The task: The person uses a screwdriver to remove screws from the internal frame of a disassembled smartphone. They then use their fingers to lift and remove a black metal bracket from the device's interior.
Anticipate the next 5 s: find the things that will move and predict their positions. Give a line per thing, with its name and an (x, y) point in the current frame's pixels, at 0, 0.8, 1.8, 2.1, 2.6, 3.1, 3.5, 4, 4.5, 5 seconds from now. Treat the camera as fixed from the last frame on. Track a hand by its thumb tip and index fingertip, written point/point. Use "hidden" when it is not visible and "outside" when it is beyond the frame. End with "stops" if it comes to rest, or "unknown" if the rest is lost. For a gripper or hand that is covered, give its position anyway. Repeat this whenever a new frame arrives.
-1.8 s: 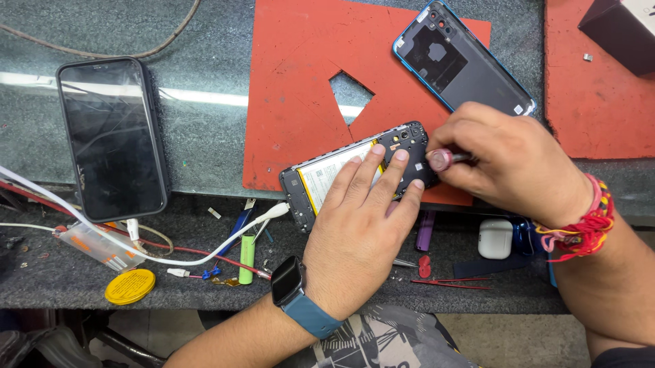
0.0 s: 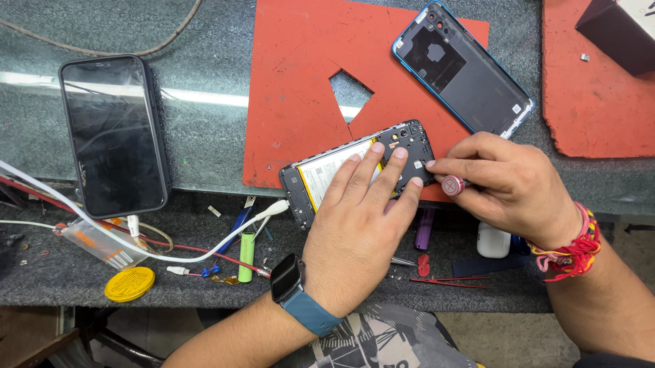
precision screwdriver with red cap: (444, 179) (440, 171) (438, 168) (442, 173) (511, 151) (496, 156) (491, 161) (494, 164) (490, 169) (486, 157)
left hand: (397, 216)/(411, 181) (397, 214)/(413, 179) (397, 217)/(415, 180) (397, 218)/(413, 182) (396, 217)/(420, 176) stops
right hand: (443, 182)/(432, 166) (428, 171)/(427, 157) (429, 173)/(432, 156) (440, 174)/(429, 156) (510, 152)/(507, 133) (478, 156)/(483, 143) (472, 164)/(488, 154) (483, 164)/(505, 142) (470, 179)/(475, 160) (459, 167)/(470, 140)

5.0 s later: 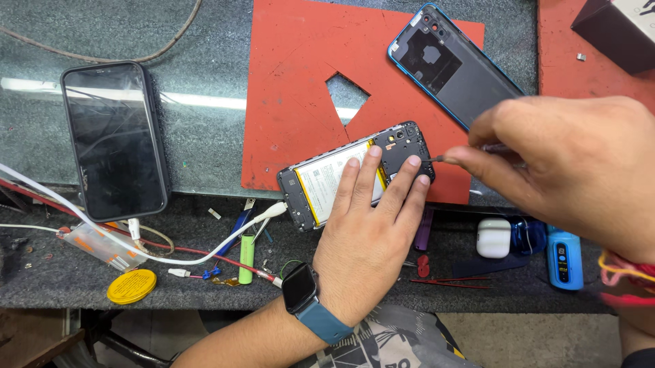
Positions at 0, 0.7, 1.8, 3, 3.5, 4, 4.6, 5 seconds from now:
precision screwdriver with red cap: (485, 154) (475, 138) (477, 150) (436, 234) (441, 236) (472, 183) (441, 127) (427, 130)
left hand: (401, 219)/(422, 175) (350, 232)/(370, 188) (271, 170)/(266, 161) (359, 232)/(345, 219) (363, 235)/(347, 224) (380, 228)/(353, 180) (412, 223)/(386, 150) (405, 212)/(386, 147)
right hand: (459, 165)/(469, 138) (452, 155)/(462, 118) (468, 173)/(461, 130) (458, 258)/(507, 226) (471, 260)/(522, 229) (460, 197)/(504, 165) (420, 142)/(441, 114) (419, 154)/(417, 129)

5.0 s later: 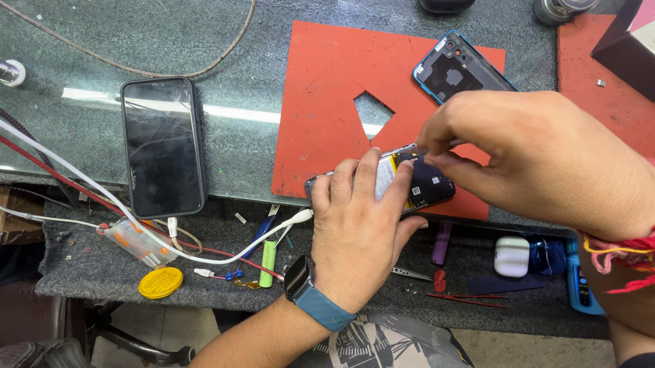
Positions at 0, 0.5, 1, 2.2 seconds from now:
precision screwdriver with red cap: (445, 146) (417, 136) hidden (415, 142)
right hand: (437, 167)/(436, 145) (403, 160)/(407, 127) (407, 155)/(435, 132) (415, 165)/(389, 125)

